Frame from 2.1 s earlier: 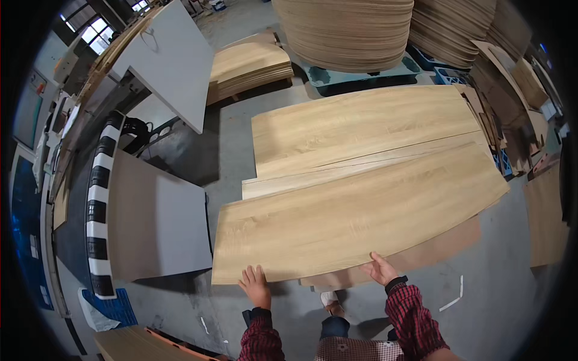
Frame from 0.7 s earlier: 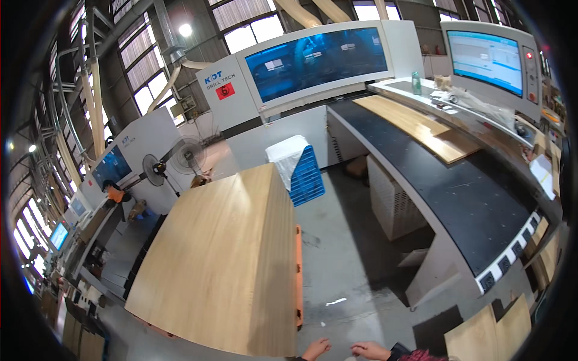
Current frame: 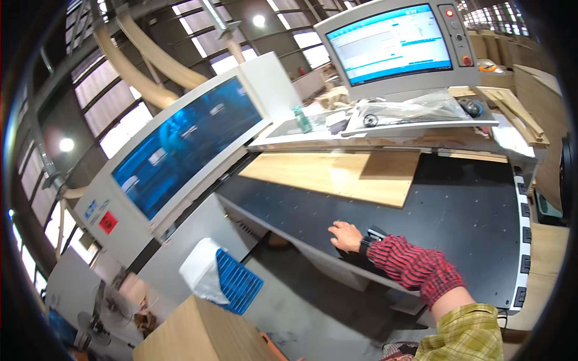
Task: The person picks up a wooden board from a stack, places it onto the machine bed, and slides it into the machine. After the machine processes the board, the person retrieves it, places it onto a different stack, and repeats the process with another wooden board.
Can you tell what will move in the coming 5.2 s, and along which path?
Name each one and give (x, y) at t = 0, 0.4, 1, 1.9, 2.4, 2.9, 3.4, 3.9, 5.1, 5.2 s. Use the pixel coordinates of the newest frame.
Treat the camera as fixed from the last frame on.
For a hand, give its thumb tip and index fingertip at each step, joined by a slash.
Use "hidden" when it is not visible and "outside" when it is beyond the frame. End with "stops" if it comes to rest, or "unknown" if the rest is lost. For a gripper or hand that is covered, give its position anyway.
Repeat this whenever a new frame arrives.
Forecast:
long light wooden board: (332, 173) (332, 172) (326, 189) (310, 244) (298, 246) (292, 243) (287, 242) (279, 342) outside outside
left hand: outside/(305, 359) (251, 310)/(253, 310) (281, 238)/(286, 238) (288, 259)/(295, 259) (263, 245)/(270, 244) (262, 240)/(267, 239) (256, 233)/(263, 233) (267, 241)/(274, 236) outside outside
right hand: (334, 240)/(332, 231) (361, 208)/(365, 196) (349, 253)/(359, 239) (330, 276)/(341, 269) (354, 258)/(365, 257) (349, 269)/(363, 272) (346, 278)/(353, 291) (320, 337)/(324, 352) (168, 358)/(172, 356) (169, 356)/(171, 352)

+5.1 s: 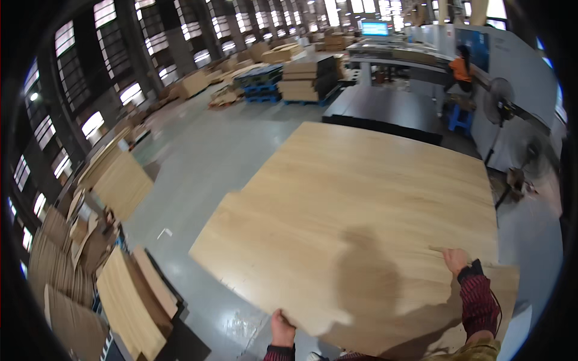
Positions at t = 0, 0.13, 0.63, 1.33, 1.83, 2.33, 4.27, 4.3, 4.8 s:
long light wooden board: (131, 302) (131, 302) (131, 302) (131, 302) (131, 302) (131, 302) (116, 309) (115, 308) (101, 319)
long light wooden board: (357, 284) (359, 275) (304, 278) (304, 278) hidden hidden hidden hidden hidden
left hand: (280, 313)/(284, 306) (292, 299)/(295, 295) (282, 336)/(287, 333) outside (185, 348)/(189, 347) (160, 331)/(164, 329) (121, 325)/(126, 328) (117, 323)/(122, 326) (101, 338)/(102, 340)
right hand: (442, 249)/(445, 255) (448, 248)/(453, 253) (342, 273)/(343, 271) outside (185, 323)/(190, 325) (151, 313)/(155, 316) (121, 280)/(125, 284) (121, 278)/(125, 283) (123, 291)/(125, 294)

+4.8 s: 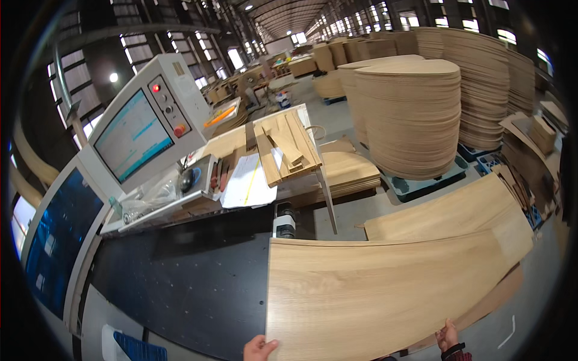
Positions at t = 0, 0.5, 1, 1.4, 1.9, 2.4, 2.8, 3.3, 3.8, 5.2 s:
long light wooden board: (397, 289) (329, 312) (297, 308) (279, 320) (214, 312) (171, 290) (150, 276) (134, 268) (133, 260) (122, 253)
left hand: (276, 345)/(278, 343) (166, 354)/(169, 353) (142, 335)/(146, 334) (144, 326)/(146, 324) (158, 333)/(156, 327) (142, 316)/(139, 308) (128, 301)/(125, 293) (120, 288)/(118, 281) unknown
right hand: (451, 319)/(445, 321) (431, 323)/(424, 319) (424, 339)/(416, 339) outside outside/(221, 358) (170, 335)/(169, 322) (154, 318)/(148, 303) (136, 300)/(132, 290) (128, 288)/(127, 280) (128, 272)/(126, 264)

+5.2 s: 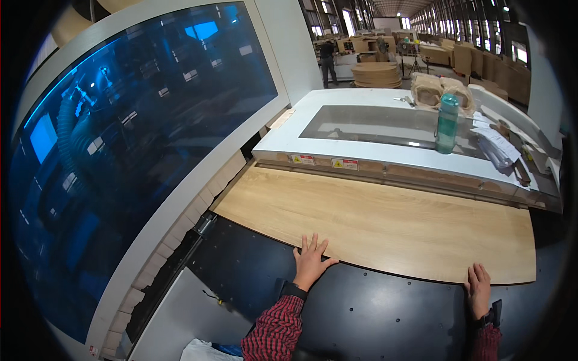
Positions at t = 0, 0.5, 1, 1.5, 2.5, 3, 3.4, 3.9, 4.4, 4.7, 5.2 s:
long light wooden board: (375, 226) (367, 226) (370, 223) (370, 226) (424, 234) (379, 310) stops
left hand: (338, 262)/(327, 242) (355, 267)/(349, 249) unknown
right hand: (469, 286)/(473, 268) (462, 287)/(468, 274) (462, 287)/(474, 270) (462, 289)/(473, 272) (453, 290)/(460, 284) outside unknown

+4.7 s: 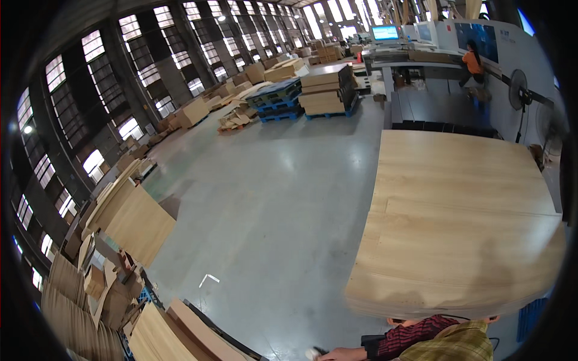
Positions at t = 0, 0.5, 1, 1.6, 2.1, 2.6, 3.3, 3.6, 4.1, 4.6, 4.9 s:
long light wooden board: (461, 253) (461, 253) (461, 253) (461, 253) (461, 253) (469, 258) (427, 214) (402, 203) (372, 188) (361, 172) (365, 175)
left hand: outside (245, 293)/(249, 292) (261, 248)/(265, 249) (255, 222)/(255, 226) (303, 161)/(306, 163) (351, 147)/(355, 152) (377, 169)/(378, 177) (373, 179)/(369, 187) (356, 175)/(354, 181) (339, 165)/(336, 170) (357, 159)/(368, 158)
right hand: outside (264, 310)/(266, 318) (274, 244)/(271, 250) (300, 195)/(296, 200) (372, 202)/(372, 202) (395, 221)/(395, 221) (349, 190)/(348, 188) (311, 182)/(315, 179) (290, 171)/(292, 170) (278, 169)/(281, 172) (285, 173)/(290, 176)

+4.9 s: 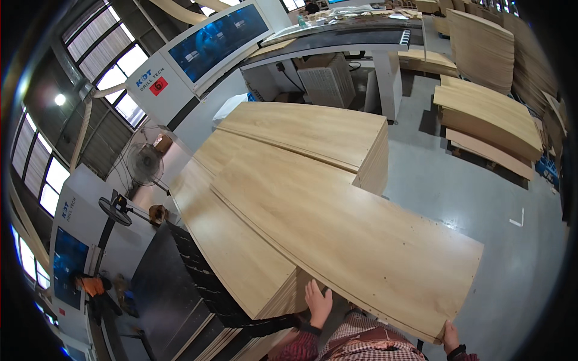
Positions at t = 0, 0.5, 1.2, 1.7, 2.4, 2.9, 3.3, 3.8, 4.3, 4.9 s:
long light wooden board: (339, 233) (307, 197) (284, 177) (274, 168) (261, 167) (274, 164) hidden hidden hidden hidden
left hand: (329, 290)/(312, 281) (308, 254)/(295, 247) (278, 220)/(268, 217) (277, 224)/(266, 218) (279, 224)/(267, 222) (367, 210)/(367, 209) (375, 214)/(375, 215) (401, 179)/(402, 184) (405, 137)/(404, 140) (391, 119)/(392, 122)
right hand: (450, 320)/(442, 324) (402, 296)/(398, 307) (342, 256)/(349, 269) (318, 238)/(328, 251) (320, 241)/(329, 253) (427, 260)/(420, 269) (433, 236)/(429, 241) (442, 218)/(444, 221) (445, 173)/(445, 175) (420, 123)/(422, 126)

